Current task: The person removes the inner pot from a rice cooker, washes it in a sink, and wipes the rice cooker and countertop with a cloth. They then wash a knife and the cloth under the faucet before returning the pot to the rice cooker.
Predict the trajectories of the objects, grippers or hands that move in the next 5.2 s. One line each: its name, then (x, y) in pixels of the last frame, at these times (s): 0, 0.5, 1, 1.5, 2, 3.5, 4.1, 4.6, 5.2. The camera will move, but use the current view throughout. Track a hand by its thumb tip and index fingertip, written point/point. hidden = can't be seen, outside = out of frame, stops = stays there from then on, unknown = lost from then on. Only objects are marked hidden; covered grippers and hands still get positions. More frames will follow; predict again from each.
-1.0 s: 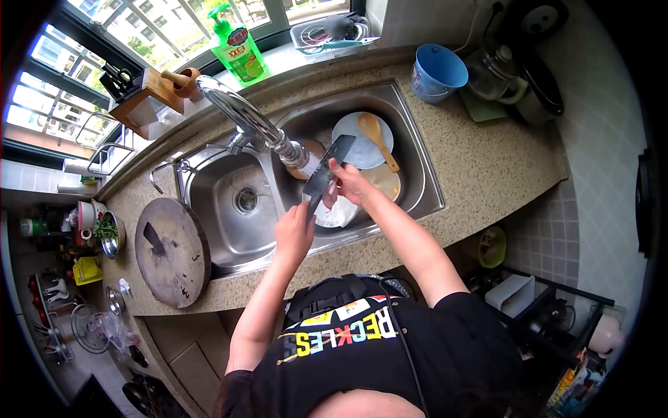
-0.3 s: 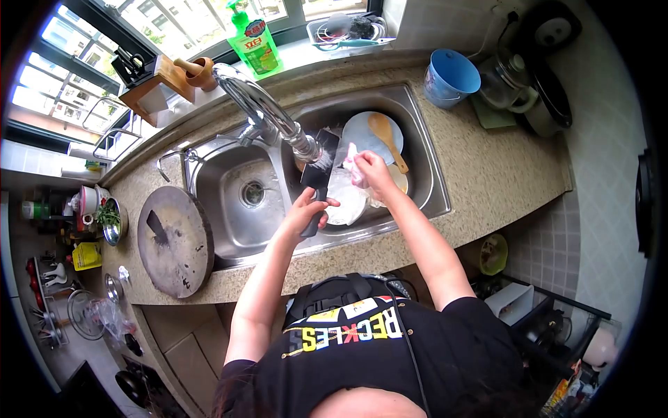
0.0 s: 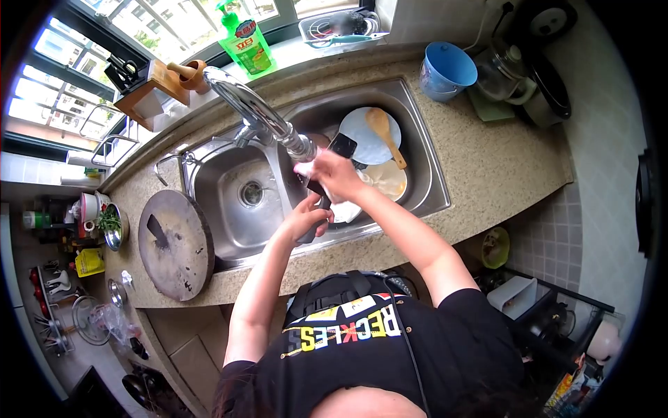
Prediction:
black cleaver knife: (325, 180) (315, 193) (319, 183) (319, 186) (329, 171) (331, 168) (322, 188) (330, 193) (328, 176)
pink and white cloth: (306, 169) (323, 170) (350, 175) (310, 175) (299, 197) (303, 192) (315, 175) (344, 159) (319, 194)
left hand: (331, 213)/(328, 204) (321, 226)/(317, 219) (325, 217)/(317, 211) (326, 219)/(323, 214) (323, 218)/(323, 217) (323, 217)/(322, 212) (324, 214)/(326, 204) (326, 225)/(330, 214) (325, 221)/(329, 209)
right hand: (318, 173)/(318, 165) (324, 163)/(327, 157) (339, 161)/(341, 160) (311, 175)/(312, 168) (299, 194)/(302, 189) (310, 192)/(307, 190) (322, 187)/(317, 173) (348, 156)/(343, 151) (327, 193)/(322, 187)

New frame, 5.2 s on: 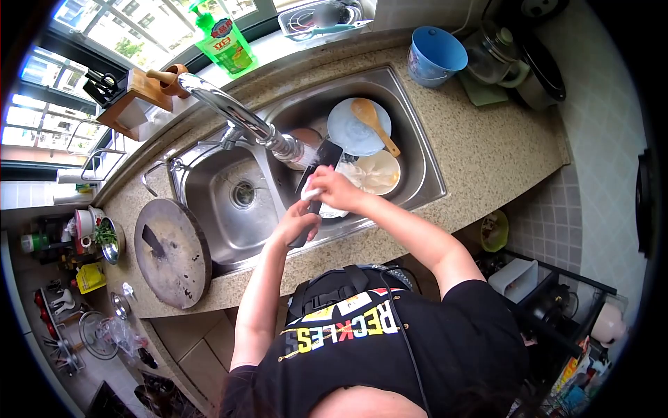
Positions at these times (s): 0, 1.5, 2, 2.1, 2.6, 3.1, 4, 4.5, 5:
black cleaver knife: (317, 173) (303, 173) (306, 157) (308, 155) (311, 189) (304, 163) (297, 154) (314, 165) (311, 165)
pink and white cloth: (310, 192) (349, 127) (322, 188) (336, 190) (314, 152) (425, 163) (428, 184) (432, 190) (432, 190)
left hand: (318, 220)/(321, 208) (286, 206)/(285, 184) (291, 195)/(289, 167) (300, 195)/(297, 169) (312, 215)/(308, 207) (302, 188)/(297, 183) (296, 134)/(303, 138) (311, 176)/(317, 185) (300, 236)/(304, 226)
right hand: (318, 190)/(312, 185) (347, 130)/(347, 122) (331, 197)/(323, 189) (342, 194)/(334, 186) (321, 161)/(316, 152) (425, 169)/(424, 163) (431, 193)/(431, 182) (310, 166)/(310, 180) (299, 143)/(297, 146)

